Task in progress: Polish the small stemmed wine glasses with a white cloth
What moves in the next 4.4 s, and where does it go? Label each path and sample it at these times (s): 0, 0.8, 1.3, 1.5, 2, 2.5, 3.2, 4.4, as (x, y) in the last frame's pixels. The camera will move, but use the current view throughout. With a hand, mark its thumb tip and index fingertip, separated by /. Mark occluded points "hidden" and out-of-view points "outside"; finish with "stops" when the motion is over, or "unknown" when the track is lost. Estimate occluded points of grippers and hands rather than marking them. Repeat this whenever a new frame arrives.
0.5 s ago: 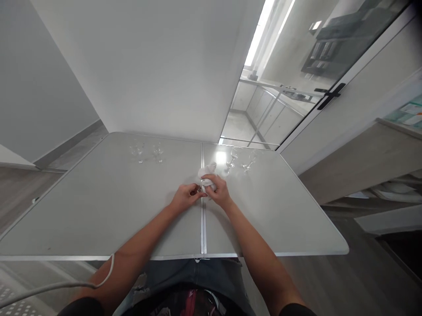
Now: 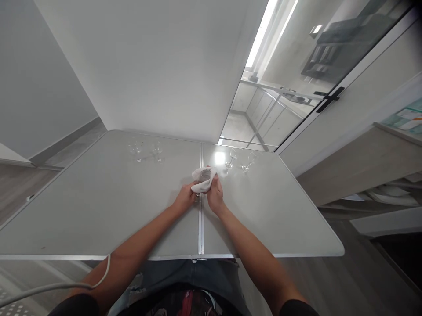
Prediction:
white cloth: (202, 183) (197, 185) (196, 191) (197, 193) (200, 181) (196, 190) (198, 186) (223, 173)
small stemmed wine glass: (204, 178) (197, 178) (194, 180) (195, 181) (195, 179) (192, 176) stops
left hand: (200, 190)/(205, 188) (197, 188)/(195, 193) (189, 179)/(195, 171) (191, 184)/(197, 172) (193, 182)/(192, 170) stops
right hand: (217, 176)/(208, 169) (198, 185)/(197, 181) (195, 190)/(194, 192) (196, 193)/(195, 192) (200, 184)/(197, 181) (198, 187)/(199, 189) (199, 186)/(202, 189) (223, 172)/(221, 171)

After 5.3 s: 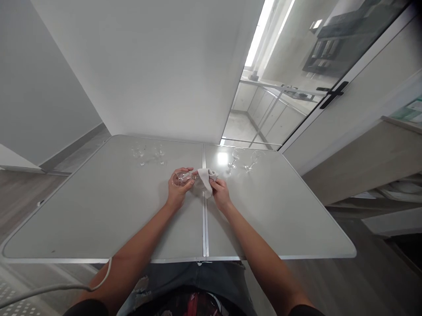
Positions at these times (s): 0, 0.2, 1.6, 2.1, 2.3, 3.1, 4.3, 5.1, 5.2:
white cloth: (206, 180) (207, 180) (205, 187) (207, 193) (212, 199) (196, 183) (273, 178) (276, 190) (273, 197)
small stemmed wine glass: (187, 177) (191, 181) (198, 186) (200, 191) (204, 196) (197, 178) (278, 162) (269, 163) (269, 163)
left hand: (195, 181)/(188, 172) (199, 186)/(192, 174) (202, 189)/(197, 179) (206, 199)/(204, 185) (211, 211)/(205, 200) (200, 188)/(196, 173) (203, 187)/(202, 193) (175, 173)/(173, 171) (172, 172)/(164, 167)
right hand: (209, 178)/(206, 181) (211, 177)/(206, 177) (207, 191)/(204, 178) (210, 196)/(209, 189) (216, 195)/(216, 196) (196, 193)/(198, 193) (270, 168)/(270, 170) (274, 171)/(273, 176) (275, 179)/(269, 184)

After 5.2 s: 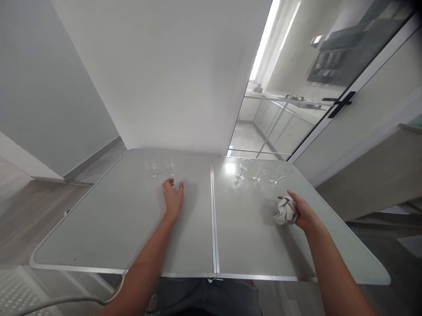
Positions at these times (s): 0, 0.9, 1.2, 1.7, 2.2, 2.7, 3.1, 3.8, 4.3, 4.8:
white cloth: (286, 211) (230, 178) (217, 184) (220, 196) (223, 194) (224, 200) (225, 193) (224, 194) (229, 198) (227, 194)
small stemmed wine glass: (170, 168) (205, 183) (209, 187) (217, 197) (219, 194) (221, 202) (222, 194) (220, 196) (224, 201) (224, 195)
left hand: (182, 184)/(175, 179) (209, 190)/(203, 178) (209, 197)/(205, 183) (216, 203)/(215, 196) (213, 197)/(215, 189) (216, 204)/(209, 213) (217, 200)/(218, 192) (216, 202)/(218, 194) (220, 204)/(213, 209) (217, 200)/(220, 193)
right hand: (285, 191)/(280, 196) (234, 185)/(239, 186) (220, 193)/(222, 190) (227, 194)/(222, 180) (229, 186)/(227, 178) (230, 198)/(223, 186) (231, 185)/(229, 177) (229, 187)/(225, 180) (236, 192)/(229, 187) (232, 185)/(230, 182)

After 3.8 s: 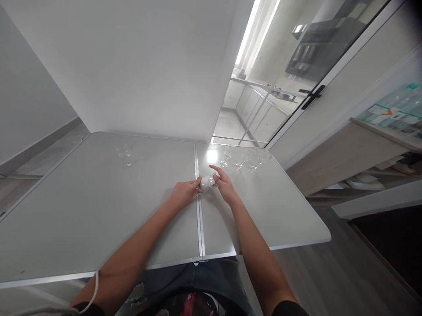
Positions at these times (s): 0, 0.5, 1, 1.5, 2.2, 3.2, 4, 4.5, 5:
white cloth: (208, 182) (214, 185) (212, 181) (217, 186) (208, 176) (191, 175) (212, 187) (209, 190) (208, 205)
small stemmed wine glass: (205, 183) (209, 189) (209, 183) (212, 189) (199, 177) (196, 180) (208, 186) (206, 188) (209, 195)
left hand: (200, 190)/(202, 182) (205, 191)/(198, 197) (201, 188)/(205, 181) (206, 193)/(202, 200) (199, 178)/(195, 172) (200, 190)/(201, 184) (202, 193)/(200, 194) (201, 193)/(200, 189) (204, 197)/(202, 199)
right hand: (214, 175)/(210, 167) (221, 179)/(214, 174) (217, 173)/(215, 169) (230, 176)/(227, 175) (213, 184)/(218, 176) (204, 189)/(200, 187) (216, 182)/(211, 181) (206, 196)/(201, 188) (212, 204)/(207, 195)

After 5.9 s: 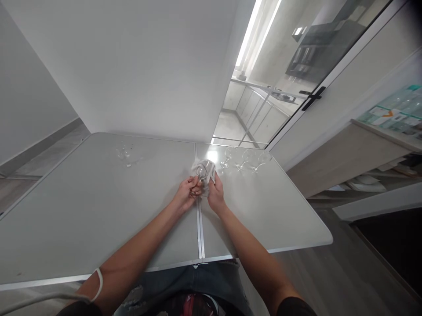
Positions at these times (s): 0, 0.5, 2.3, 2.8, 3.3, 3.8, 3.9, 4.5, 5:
white cloth: (205, 174) (206, 176) hidden (200, 202) (202, 190) stops
small stemmed wine glass: (202, 174) (202, 181) (193, 176) (194, 175) (187, 173) (184, 171) (187, 173) (182, 170) (183, 170)
left hand: (201, 177)/(194, 183) (201, 189)/(194, 192) (195, 175)/(194, 171) (197, 179)/(195, 171) (195, 176)/(181, 166) (191, 174)/(178, 166) (193, 176)/(181, 167) (189, 173)/(178, 165) (190, 173)/(179, 165)
right hand: (210, 176)/(208, 166) (204, 183)/(200, 180) unknown

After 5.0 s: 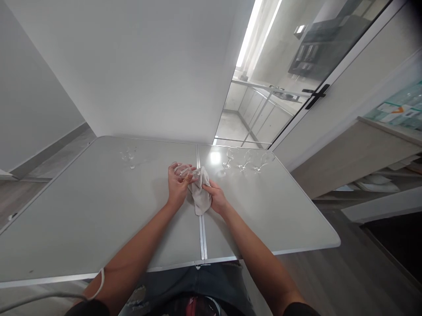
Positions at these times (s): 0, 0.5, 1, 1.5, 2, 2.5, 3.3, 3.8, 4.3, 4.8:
white cloth: (201, 192) (203, 195) (204, 199) (231, 194) (236, 192) (244, 205) (212, 194) (214, 183) (211, 194) (211, 191)
small stemmed wine glass: (185, 171) (182, 171) (196, 178) (235, 169) (242, 171) stops
small stemmed wine glass: (129, 157) (129, 157) (129, 157) (129, 157) (129, 157) (129, 157) (126, 159) (196, 178) (200, 189) (203, 184)
left hand: (192, 174)/(180, 166) (191, 174)/(180, 166) (204, 185)/(195, 171) (205, 183)/(203, 179) (204, 182)/(203, 182) (184, 180)/(187, 176) (140, 156)/(123, 155) (199, 187)/(192, 175) (201, 196)/(197, 184) (204, 194)/(199, 183)
right hand: (203, 184)/(201, 179) (209, 184)/(210, 189) (199, 189)/(197, 187) (232, 178)/(231, 178) (240, 179)/(240, 179) (231, 189)/(238, 194) (217, 178)/(217, 179) (220, 174)/(217, 171) (209, 187)/(207, 188) (212, 184)/(212, 184)

